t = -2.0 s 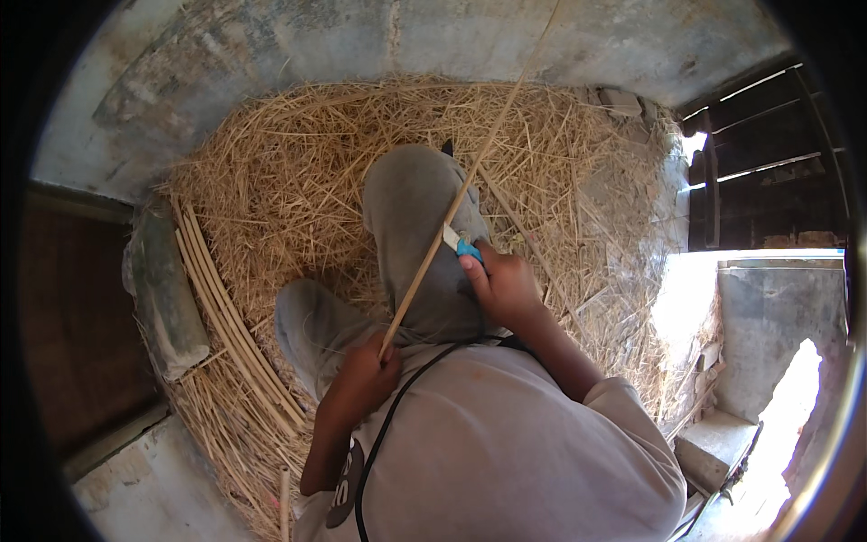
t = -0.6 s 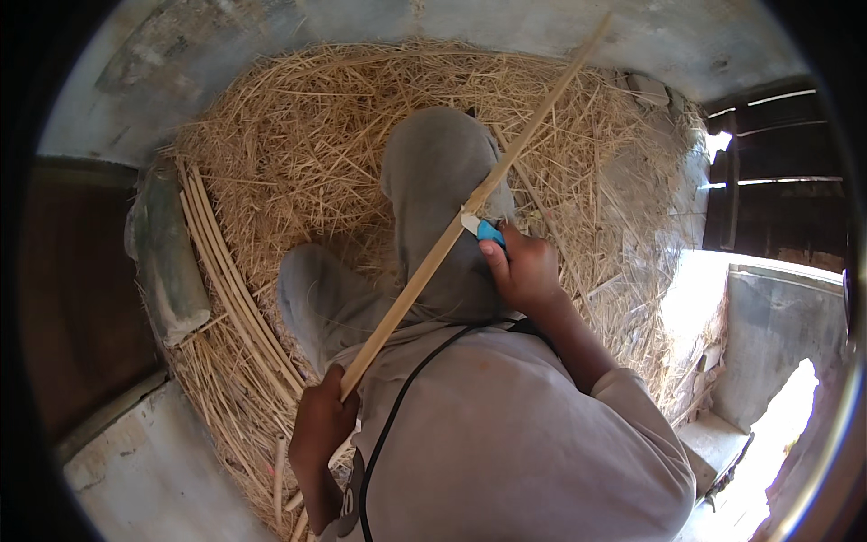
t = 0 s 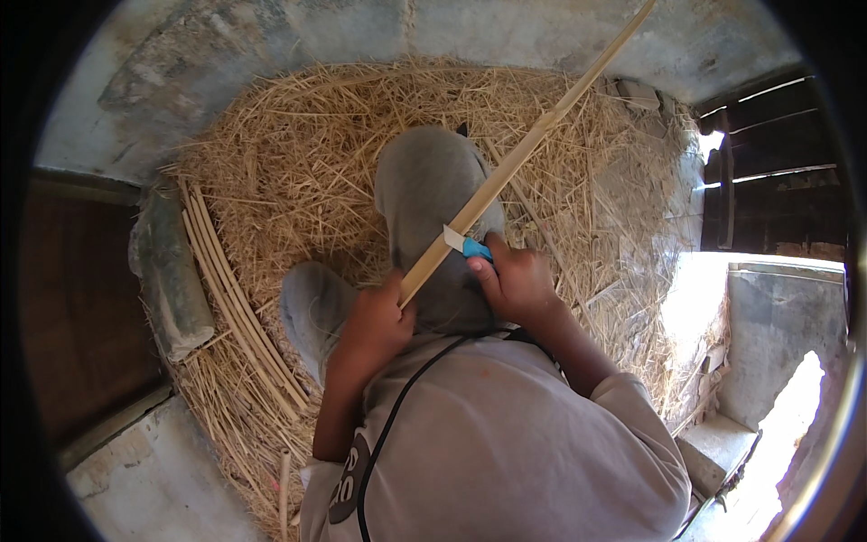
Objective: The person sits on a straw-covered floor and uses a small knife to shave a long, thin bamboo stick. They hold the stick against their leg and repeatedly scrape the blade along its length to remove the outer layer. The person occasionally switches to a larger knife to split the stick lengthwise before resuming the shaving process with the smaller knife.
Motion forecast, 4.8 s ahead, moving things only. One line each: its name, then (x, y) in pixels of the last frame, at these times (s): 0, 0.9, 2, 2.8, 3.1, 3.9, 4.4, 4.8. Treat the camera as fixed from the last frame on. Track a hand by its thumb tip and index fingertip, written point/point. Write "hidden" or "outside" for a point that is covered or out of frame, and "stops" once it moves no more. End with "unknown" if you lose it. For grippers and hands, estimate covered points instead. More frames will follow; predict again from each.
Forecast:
long thin bamboo strip: (515, 160) (459, 218) (488, 183) (492, 174) (523, 140) (478, 218) (507, 168) (519, 146)
blue utility knife: (475, 249) (475, 246) (471, 251) (471, 247) (474, 244) (498, 231) (475, 247) (480, 248)
left hand: (411, 303)/(401, 287) (341, 399)/(332, 393) (398, 357)/(390, 344) (405, 334)/(398, 325) (439, 289)/(431, 275) (380, 391)/(369, 386) (407, 318)/(396, 309) (433, 293)/(422, 277)
right hand: (466, 264)/(487, 253) (465, 257)/(483, 249) (463, 264)/(478, 256) (463, 262)/(482, 255) (464, 260)/(484, 255) (491, 240)/(496, 240) (467, 261)/(485, 261) (468, 260)/(490, 258)

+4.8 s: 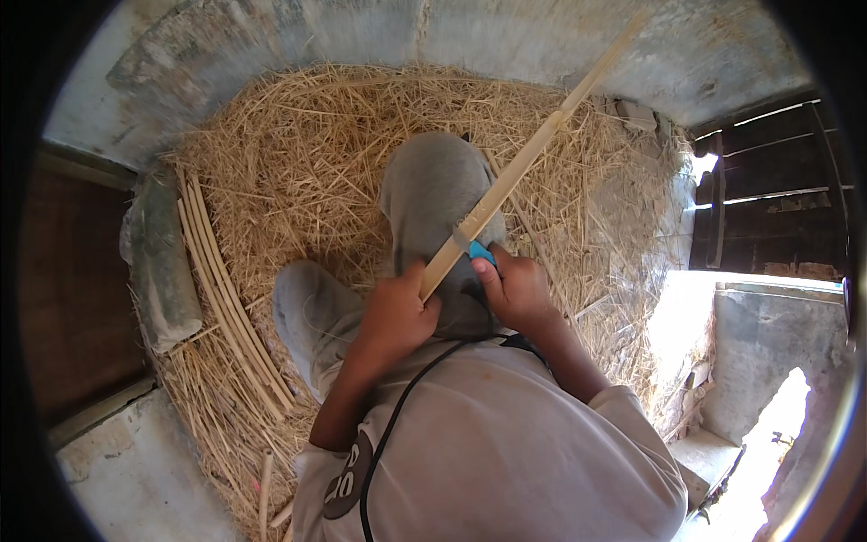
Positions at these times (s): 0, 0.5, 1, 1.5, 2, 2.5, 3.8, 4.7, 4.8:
long thin bamboo strip: (526, 159) (507, 170) (497, 184) (482, 211) (472, 238) (492, 200) (448, 250) (498, 190) (498, 194)
left hand: (433, 296)/(422, 280) (423, 318)/(409, 301) (411, 347)/(398, 326) (379, 391)/(362, 368) (357, 408)/(347, 396) (389, 367)/(384, 359) (347, 395)/(335, 393) (407, 352)/(398, 347) (400, 357)/(389, 353)
right hand: (470, 265)/(489, 265) (458, 281)/(486, 273) (461, 278)/(488, 271) (459, 282)/(487, 272) (476, 267)/(499, 268) (475, 261)/(491, 265) (476, 260)/(496, 266) (460, 278)/(483, 275) (458, 280)/(483, 276)

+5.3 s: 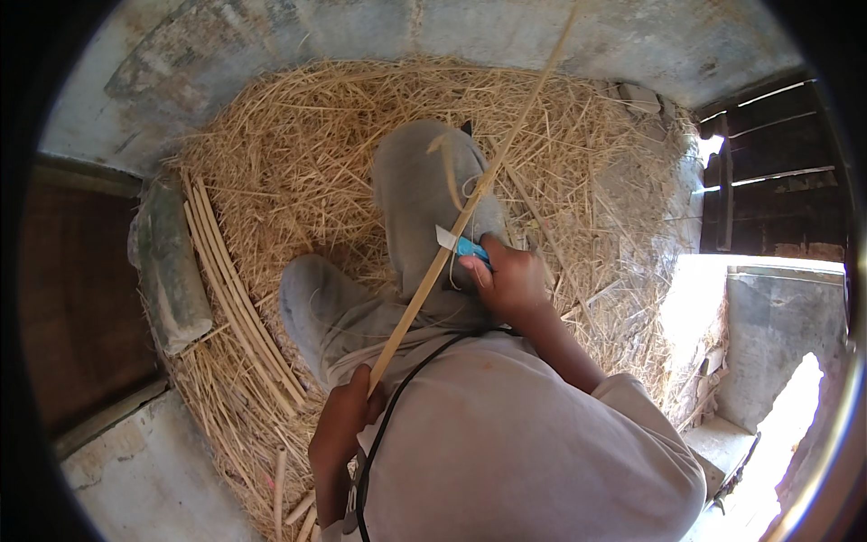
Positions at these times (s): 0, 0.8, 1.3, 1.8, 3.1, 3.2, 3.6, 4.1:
long thin bamboo strip: (474, 201) (481, 200) (490, 159) (388, 141) (298, 142) (299, 138) (287, 153) (267, 157)
blue utility knife: (470, 249) (532, 247) (528, 218) (430, 262) (448, 264) (449, 263) (442, 255) (443, 253)
small black knife end cap: hidden hidden hidden hidden (507, 219) (510, 230) (499, 257) (497, 257)
left hand: (380, 389)/(369, 381) (377, 362)/(366, 364) (420, 323)/(409, 325) (447, 272)/(416, 280) (436, 254)/(397, 272) (435, 250)/(395, 270) (430, 242)/(389, 265) (427, 236)/(387, 260)
right hand: (457, 264)/(482, 256) (541, 217)/(547, 281) (550, 192)/(523, 247) (444, 258)/(440, 291) (508, 227)/(506, 220) (508, 234)/(505, 223) (499, 268)/(497, 255) (503, 258)/(496, 250)

